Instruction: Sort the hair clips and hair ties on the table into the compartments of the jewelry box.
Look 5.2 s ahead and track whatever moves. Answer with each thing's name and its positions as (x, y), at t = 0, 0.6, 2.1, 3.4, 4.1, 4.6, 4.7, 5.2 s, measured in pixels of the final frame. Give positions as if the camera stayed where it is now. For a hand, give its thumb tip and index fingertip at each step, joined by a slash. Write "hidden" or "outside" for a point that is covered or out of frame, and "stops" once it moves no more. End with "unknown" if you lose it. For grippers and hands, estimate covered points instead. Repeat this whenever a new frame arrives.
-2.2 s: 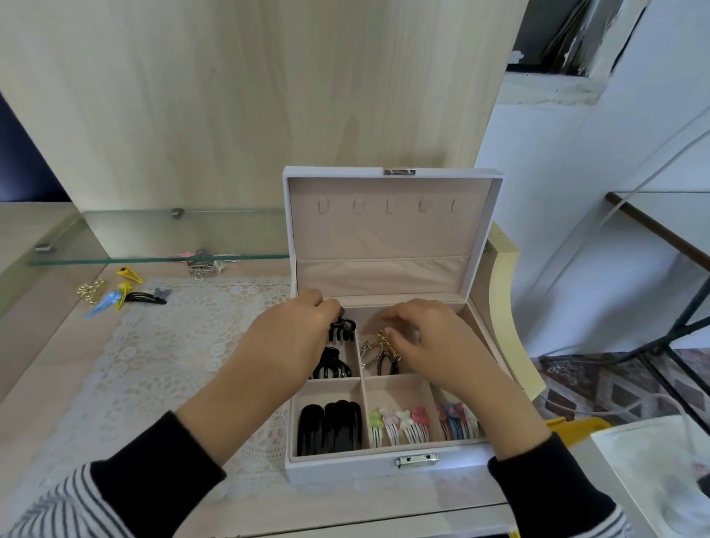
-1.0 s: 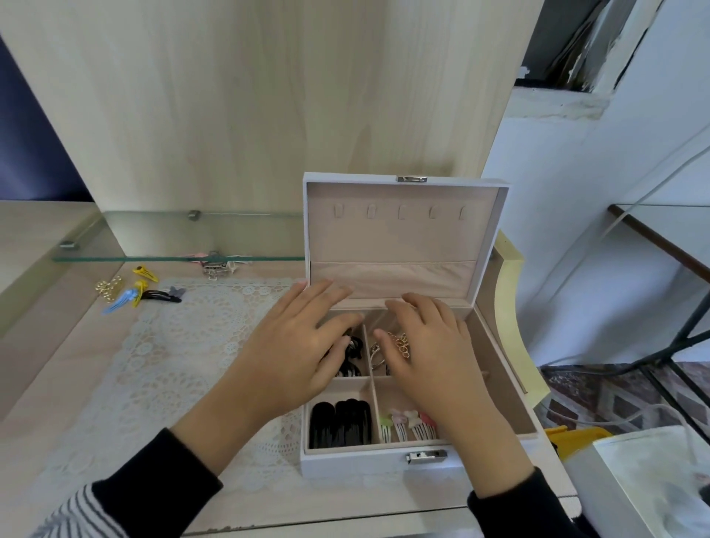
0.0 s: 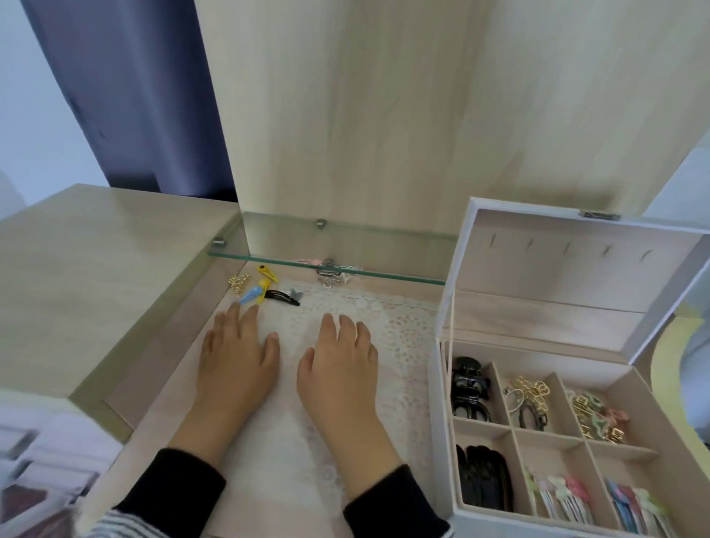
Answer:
yellow sunflower snap clip: (263, 289) hidden (269, 287) (465, 352) (561, 455) (560, 482) (562, 489) (557, 503)
gray star snap clip: (295, 294) (295, 294) (309, 293) (533, 356) (643, 426) (652, 446) (653, 454) (646, 507)
left hand: (269, 337)/(249, 309) (260, 287)/(258, 279) (277, 292)/(274, 284) (487, 347)/(485, 329) (573, 432)/(584, 433) (586, 448)/(584, 447) (590, 451)/(581, 446) (601, 457)/(583, 443)
right hand: (311, 350)/(330, 314) (298, 308)/(303, 285) (310, 297)/(309, 291) (524, 334)/(527, 331) (624, 406)/(621, 396) (630, 427)/(627, 419) (630, 437)/(626, 429) (614, 482)/(601, 478)

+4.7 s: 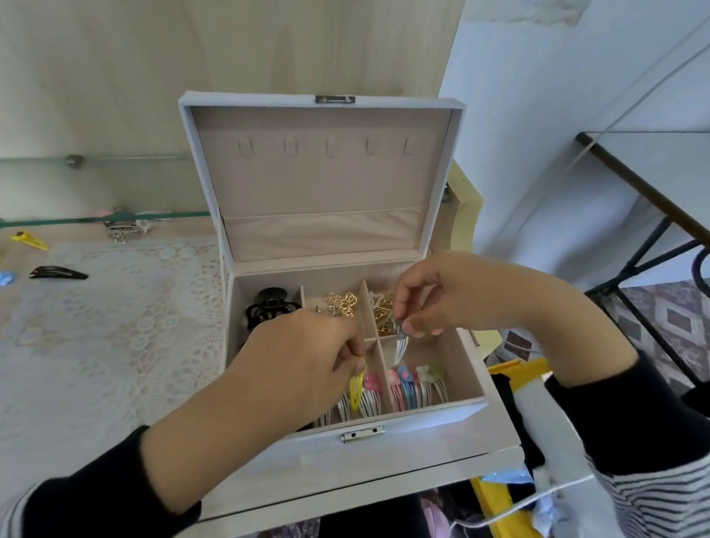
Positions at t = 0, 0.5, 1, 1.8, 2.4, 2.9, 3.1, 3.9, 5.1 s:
gray star snap clip: (401, 342) (403, 388) stops
blue flower snap clip: (4, 278) (4, 278) (4, 278) (4, 278) (4, 278) (4, 278) (4, 278) (22, 302) (84, 251)
black snap clip: (58, 273) (58, 273) (58, 273) (58, 273) (58, 273) (58, 273) (58, 273) (78, 294) (131, 252)
left hand: (367, 351)/(364, 348) (376, 354)/(372, 343) (367, 355)/(376, 341) (230, 319)/(234, 283) (70, 329)/(48, 292) (15, 304)/outside (15, 306)/outside (21, 302)/(19, 295) (82, 240)/(85, 236)
right hand: (402, 328)/(398, 322) (395, 370)/(384, 370) (399, 356)/(378, 362) (292, 283)/(295, 259) (88, 309)/(101, 261) (67, 296)/(77, 253) (59, 301)/(68, 272) (69, 302)/(78, 290) (103, 259)/(84, 223)

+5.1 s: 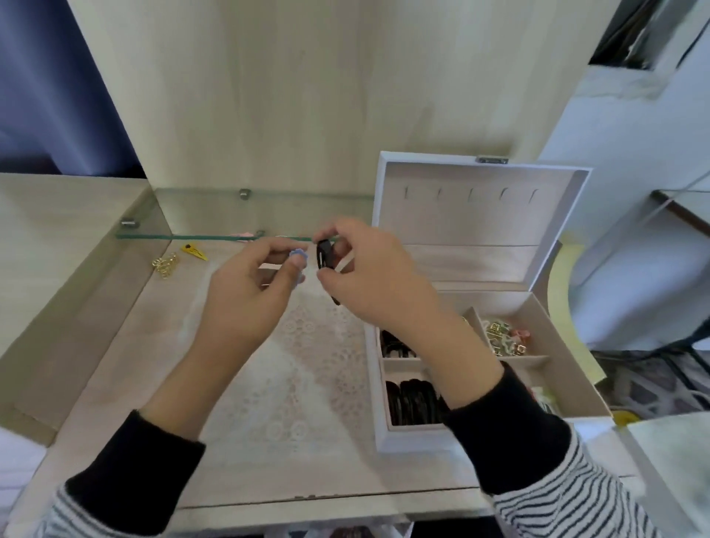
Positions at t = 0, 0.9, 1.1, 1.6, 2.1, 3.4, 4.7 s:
blue flower snap clip: (297, 260) (415, 293) (415, 296) (420, 298) (474, 361) (461, 403) (461, 403)
black snap clip: (326, 264) (408, 379) (403, 385) hidden hidden hidden hidden
left hand: (297, 251)/(304, 249) (410, 276)/(413, 272) (413, 281)/(412, 279) (420, 283)/(421, 281) (476, 335)/(477, 341) (421, 315)/(421, 292) (216, 295)/(180, 272)
right hand: (322, 267)/(312, 239) (414, 370)/(414, 362) (408, 374)/(404, 366) (460, 322)/(455, 326) (502, 312)/(495, 301) (487, 307)/(482, 291) (261, 289)/(282, 255)

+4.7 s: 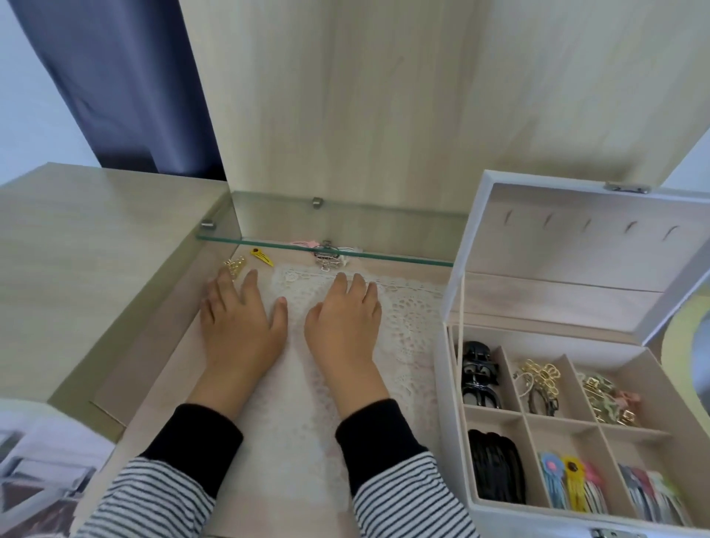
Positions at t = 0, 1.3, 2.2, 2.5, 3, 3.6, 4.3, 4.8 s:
gold flower claw clip: (234, 266) (261, 288) (282, 295) (328, 289) (508, 306) (551, 381) (543, 380) (532, 380)
silver oval claw clip: (328, 262) (323, 273) (347, 292) (361, 303) (603, 325) (622, 337) (631, 340) (627, 342)
left hand: (278, 304)/(246, 276) (261, 277)/(260, 268) (295, 299)/(297, 294) (323, 282)/(321, 285) (501, 292)/(505, 292) (555, 370)/(555, 373) (549, 363)/(556, 355) (506, 347)/(523, 345)
right hand: (323, 304)/(347, 269) (320, 275)/(325, 272) (315, 299)/(312, 281) (386, 338)/(374, 308) (607, 342)/(609, 335) (627, 354)/(629, 348) (630, 348)/(629, 337) (623, 348)/(621, 338)

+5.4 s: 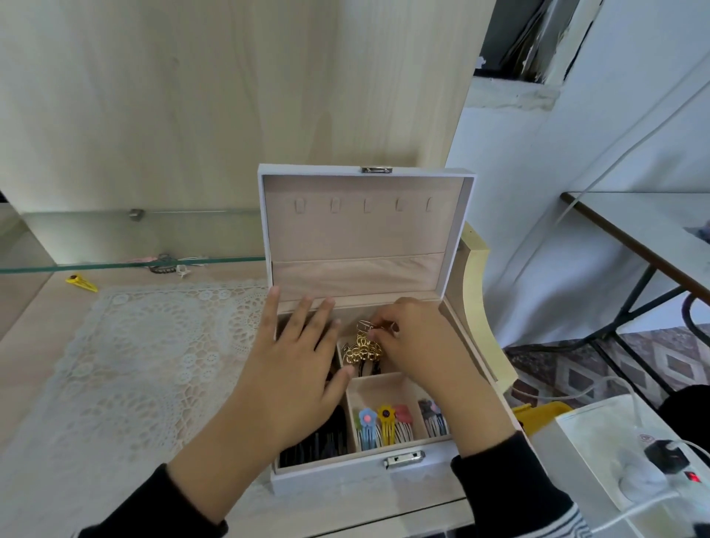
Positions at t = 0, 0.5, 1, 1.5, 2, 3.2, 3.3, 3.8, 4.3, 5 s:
silver oval claw clip: (367, 329) (370, 333) (382, 339) stops
yellow sunflower snap clip: (81, 283) (81, 283) (81, 283) (81, 283) (81, 283) (81, 283) (81, 283) (83, 292) (83, 294) (114, 288)
left hand: (351, 366)/(327, 335) (358, 373)/(345, 304) (355, 373)/(337, 343) (278, 329)/(281, 280) (127, 357)/(123, 333) (104, 292)/(70, 271) (101, 293)/(87, 293) (98, 291)/(95, 270) (90, 300)/(87, 302) (134, 293)/(118, 280)
right hand: (367, 324)/(368, 319) (369, 321)/(375, 328) (384, 311)/(380, 314) (339, 306)/(342, 281) (154, 358)/(163, 320) (180, 289)/(195, 267) (180, 290)/(192, 271) (180, 290)/(188, 276) (179, 291)/(183, 276) (177, 281)/(181, 275)

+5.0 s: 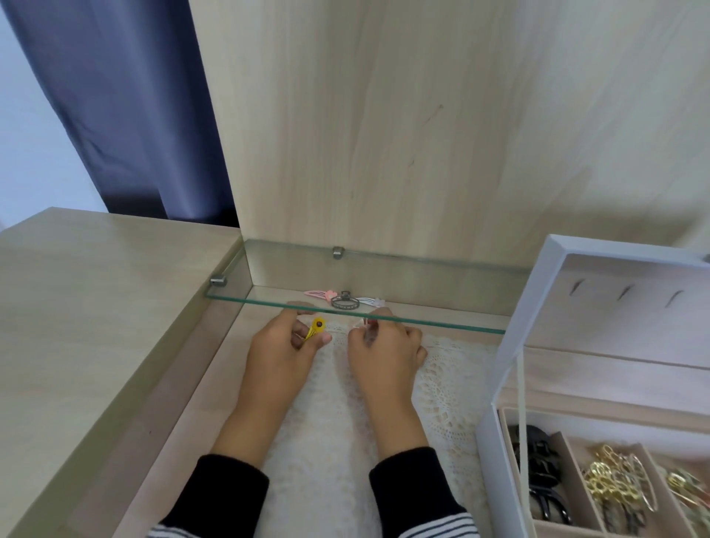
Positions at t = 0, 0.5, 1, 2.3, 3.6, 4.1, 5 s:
yellow sunflower snap clip: (315, 328) (323, 361) (441, 376) outside outside stops
small white claw clip: (367, 323) (376, 358) (503, 387) (708, 476) stops
left hand: (328, 335)/(317, 318) (331, 363)/(335, 349) (452, 368)/(451, 359) outside (681, 502)/(654, 472) (508, 464)/(493, 407) (317, 360)/(300, 321)
right hand: (365, 327)/(367, 320) (372, 365)/(376, 356) (517, 407)/(512, 390) outside outside/(703, 435) (581, 455)/(571, 408) (352, 370)/(383, 336)

